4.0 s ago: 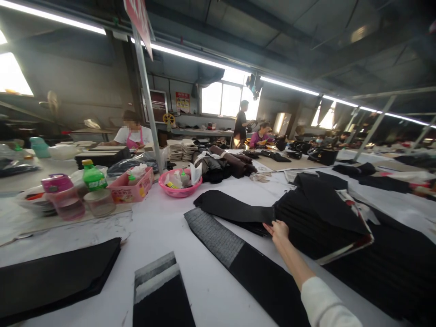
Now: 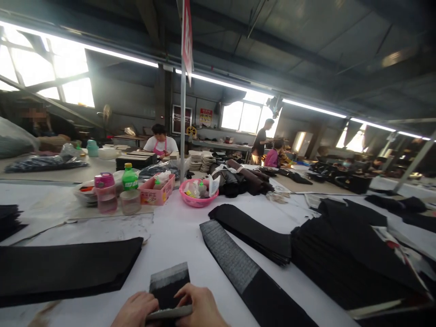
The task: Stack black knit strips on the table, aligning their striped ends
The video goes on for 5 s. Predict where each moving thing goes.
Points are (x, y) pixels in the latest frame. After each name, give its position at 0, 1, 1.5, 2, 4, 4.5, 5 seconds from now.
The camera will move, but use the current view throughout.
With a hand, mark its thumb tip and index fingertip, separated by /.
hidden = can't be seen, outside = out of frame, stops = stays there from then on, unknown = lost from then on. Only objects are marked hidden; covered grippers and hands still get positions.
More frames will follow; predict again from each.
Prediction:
black knit strip with striped end: (172, 317) hidden hidden outside outside (173, 323) (173, 323)

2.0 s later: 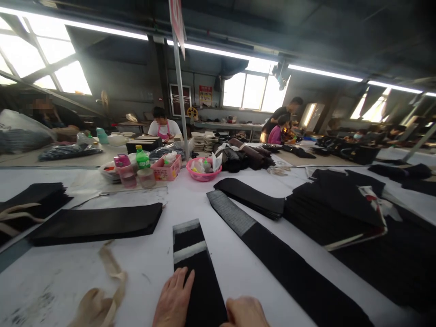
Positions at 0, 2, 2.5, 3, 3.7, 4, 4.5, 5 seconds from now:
black knit strip with striped end: (202, 291) (208, 312) (194, 255) stops
plain black fabric strip: hidden hidden (205, 299) (204, 293) (204, 296) (201, 297) (201, 293) (200, 289)
left hand: (176, 288)/(192, 270) (181, 292)/(193, 271) (189, 281)/(197, 275) (187, 267)/(187, 275) (188, 326)/(184, 323) (178, 273)/(174, 267) (181, 261)/(177, 272) (177, 256)/(174, 266)

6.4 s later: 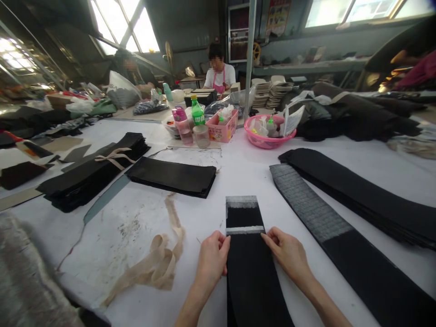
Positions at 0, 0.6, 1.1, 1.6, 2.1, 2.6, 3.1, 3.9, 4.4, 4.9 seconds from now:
plain black fabric strip: (255, 285) (254, 284) (255, 285) (256, 284) (257, 285) (257, 285) (257, 286) (259, 293) (261, 301) (261, 298)
left hand: (230, 236)/(228, 248) (231, 236)/(228, 248) (230, 236)/(227, 249) (230, 236)/(227, 248) (230, 236)/(227, 249) (230, 236)/(228, 248) (230, 237)/(227, 248) (227, 238)/(225, 244) (230, 242)/(234, 242) (235, 235)/(236, 228)
right hand: (264, 233)/(270, 245) (264, 233)/(271, 245) (264, 233)/(270, 244) (263, 233)/(270, 245) (264, 233)/(270, 244) (265, 232)/(271, 245) (264, 233)/(270, 243) (265, 233)/(273, 239) (256, 232)/(253, 228) (250, 232)/(248, 228)

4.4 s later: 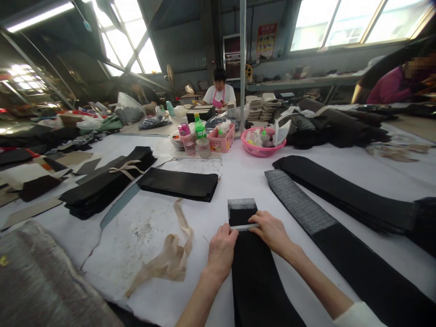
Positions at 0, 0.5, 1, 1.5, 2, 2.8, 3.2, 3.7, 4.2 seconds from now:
left hand: (233, 237)/(237, 237) (237, 231)/(238, 225) (238, 231)/(242, 226) (239, 229)/(242, 230) (242, 233)/(244, 233) (243, 235)/(246, 229) (239, 234)/(242, 228) (240, 235)/(243, 230) (239, 237)/(242, 233)
right hand: (255, 227)/(252, 224) (250, 228)/(248, 225) (249, 229)/(249, 226) stops

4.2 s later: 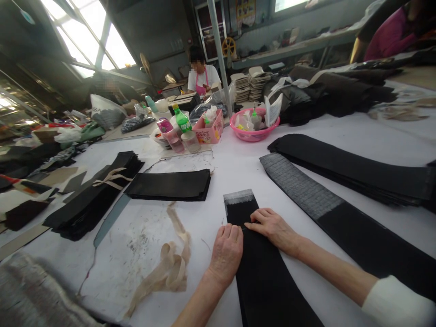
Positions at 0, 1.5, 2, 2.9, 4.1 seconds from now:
black knit strip with striped end: (244, 227) (254, 225) (257, 224) (246, 226) (241, 234)
left hand: (238, 236)/(241, 230) (245, 238)/(254, 223) (245, 237)/(256, 223) (239, 235)/(244, 224) (229, 248)/(231, 243)
right hand: (253, 228)/(244, 225) (263, 225)/(256, 224) (267, 225)/(259, 224) (254, 229)/(247, 222) (251, 229)/(246, 225)

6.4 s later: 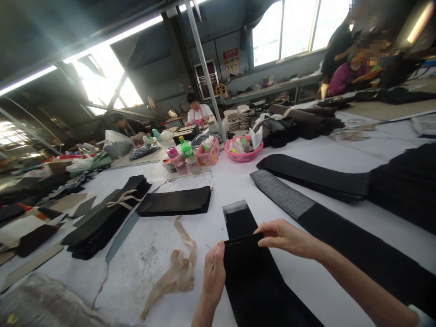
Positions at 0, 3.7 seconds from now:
plain black fabric strip: (262, 289) (308, 173)
left hand: (223, 242)/(224, 261) (233, 245)/(237, 248)
right hand: (259, 244)/(257, 244) (346, 183)/(367, 173)

